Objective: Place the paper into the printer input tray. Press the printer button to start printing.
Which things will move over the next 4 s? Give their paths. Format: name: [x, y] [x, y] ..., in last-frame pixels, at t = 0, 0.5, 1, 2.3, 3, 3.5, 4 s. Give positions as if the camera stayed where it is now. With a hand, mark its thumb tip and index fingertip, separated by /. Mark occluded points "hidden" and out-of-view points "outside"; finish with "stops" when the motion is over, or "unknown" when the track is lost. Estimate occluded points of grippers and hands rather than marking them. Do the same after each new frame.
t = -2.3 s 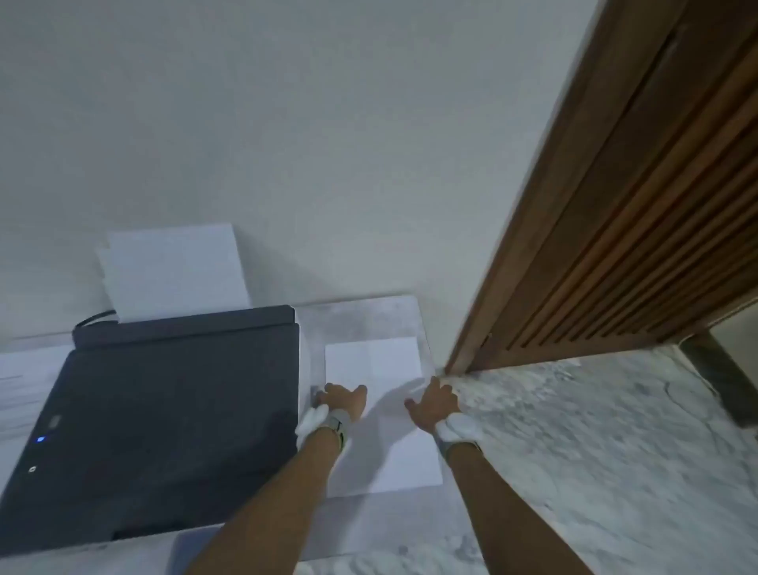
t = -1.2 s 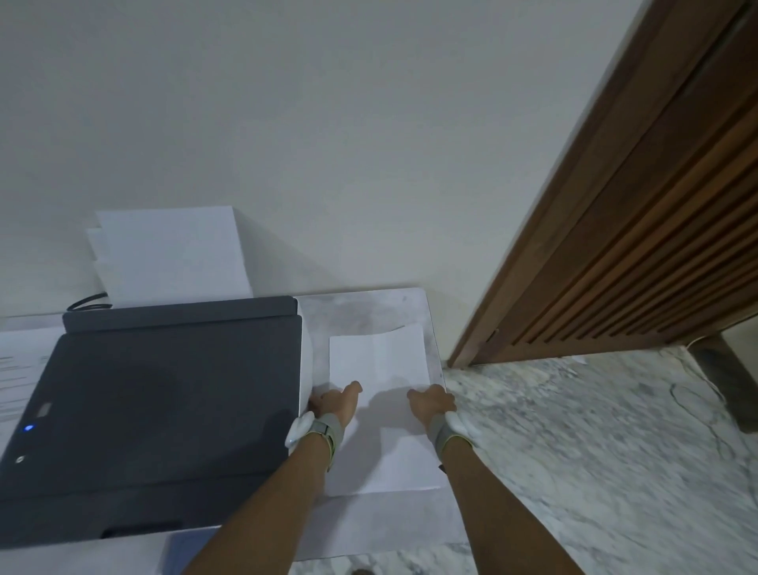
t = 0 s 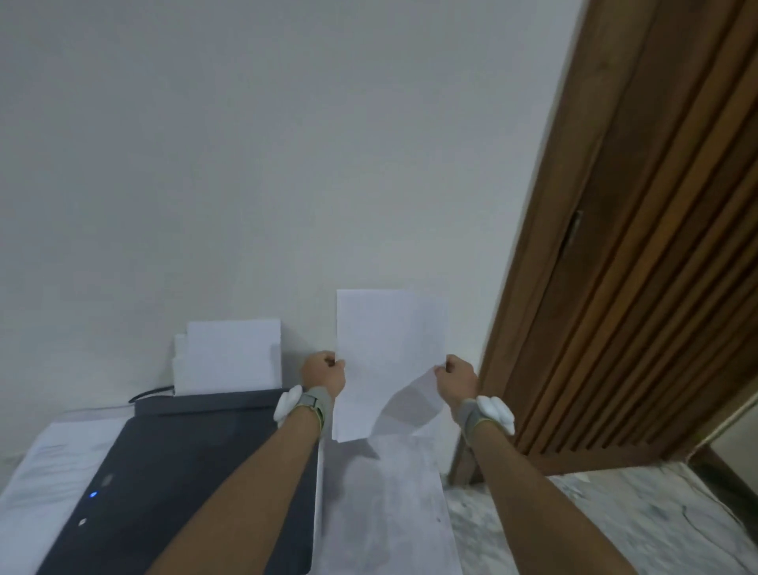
blank white paper sheet: [390, 364] [287, 275] [225, 304] [233, 354] [226, 364] stops
left hand: [339, 362]/[343, 368] [226, 277]/[222, 275] [175, 308]/[173, 306] [188, 362]/[189, 362] [138, 389]/[136, 377] [95, 526]/[82, 484] [99, 558]/[78, 502]
right hand: [441, 373]/[444, 381] [349, 285]/[349, 291] [276, 313]/[275, 321] [273, 364]/[273, 369] [254, 385]/[276, 369] [220, 505]/[263, 450] [210, 555]/[265, 483]

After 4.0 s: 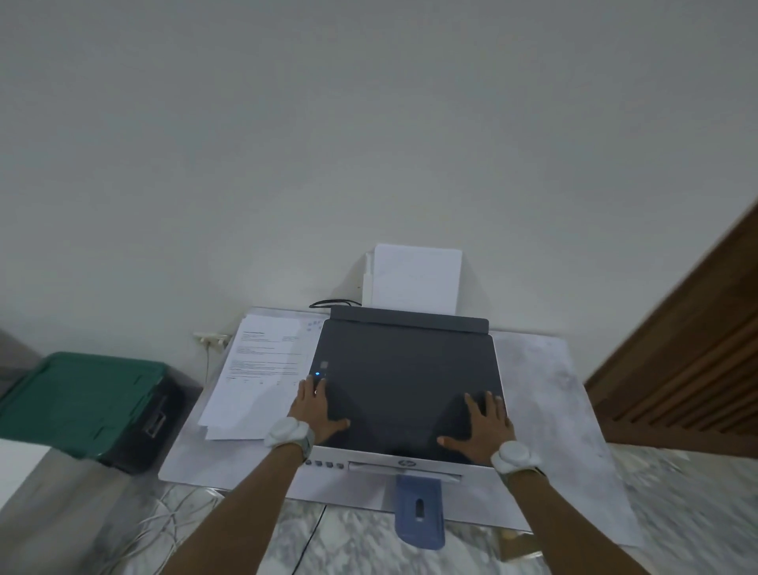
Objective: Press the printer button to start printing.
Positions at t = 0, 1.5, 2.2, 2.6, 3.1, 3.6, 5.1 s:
left hand: [349, 419]/[321, 376] [341, 446]/[324, 406] [333, 469]/[319, 420] [329, 469]/[315, 418] [330, 466]/[316, 416] [329, 470]/[317, 417] [329, 473]/[315, 416]
right hand: [439, 436]/[470, 391] [456, 467]/[478, 429] [466, 502]/[487, 446] [457, 498]/[486, 440] [458, 503]/[484, 440] [456, 503]/[484, 440] [445, 495]/[483, 441]

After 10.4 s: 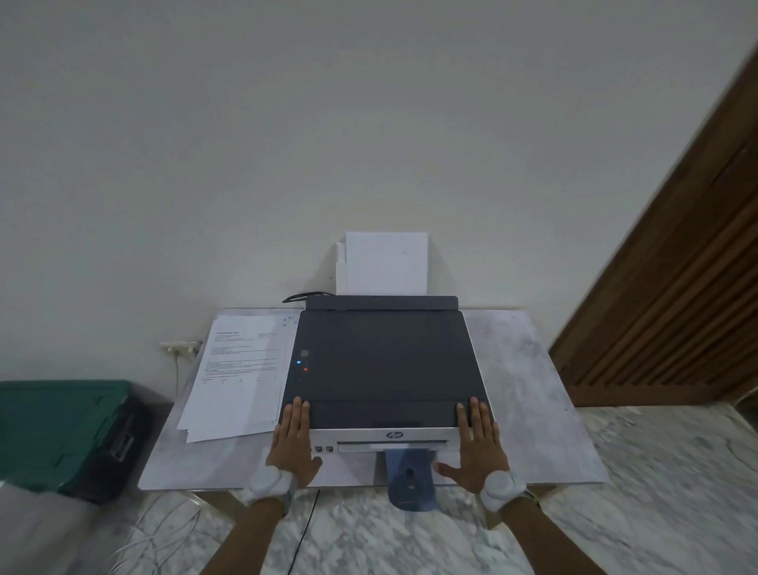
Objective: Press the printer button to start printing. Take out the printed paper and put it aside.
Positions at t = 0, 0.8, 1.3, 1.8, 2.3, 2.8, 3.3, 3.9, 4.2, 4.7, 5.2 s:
left hand: [321, 452]/[301, 400] [323, 444]/[302, 398] [325, 442]/[302, 397] [326, 440]/[302, 396] [327, 442]/[303, 397] [326, 445]/[304, 398] [325, 445]/[303, 398] [324, 446]/[302, 398] [325, 448]/[303, 399] [330, 455]/[308, 411] [330, 524]/[315, 522]
right hand: [432, 458]/[463, 402] [432, 456]/[462, 401] [432, 456]/[463, 400] [433, 455]/[463, 398] [435, 461]/[471, 397] [435, 463]/[471, 398] [436, 462]/[471, 398] [437, 464]/[471, 398] [439, 464]/[472, 398] [451, 462]/[472, 412] [438, 522]/[465, 493]

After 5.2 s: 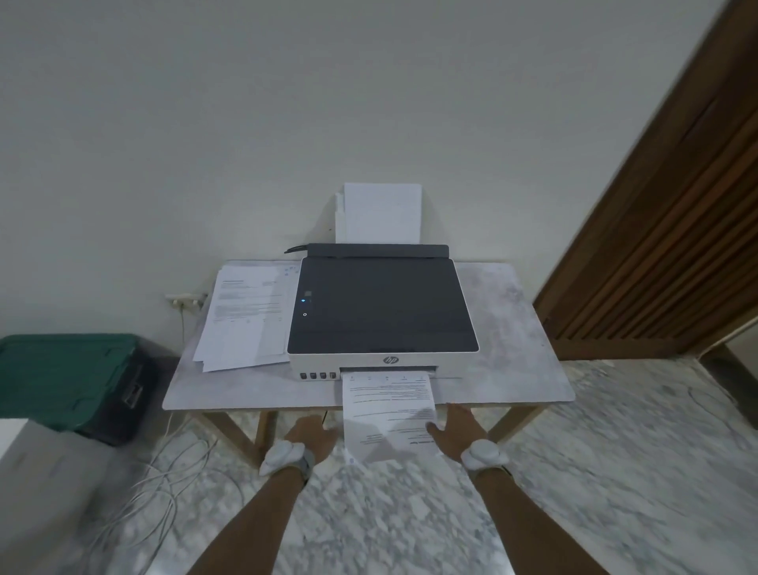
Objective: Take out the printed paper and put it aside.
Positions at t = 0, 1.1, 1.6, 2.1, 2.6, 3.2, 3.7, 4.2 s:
printed paper sheet: [391, 415] [403, 414] [515, 382] [499, 258] [467, 55] [337, 135] [264, 197] [239, 272]
left hand: [336, 423]/[323, 426] [352, 424]/[340, 428] [469, 335]/[461, 299] [483, 199]/[465, 189] outside [224, 65]/[227, 79] [185, 163]/[184, 172] [197, 248]/[196, 257]
right hand: [428, 421]/[452, 402] [453, 399]/[454, 412] [510, 324]/[506, 310] [607, 224]/[610, 212] [641, 43]/[631, 53] [445, 68]/[444, 66] [314, 152]/[325, 145] [278, 241]/[270, 238]

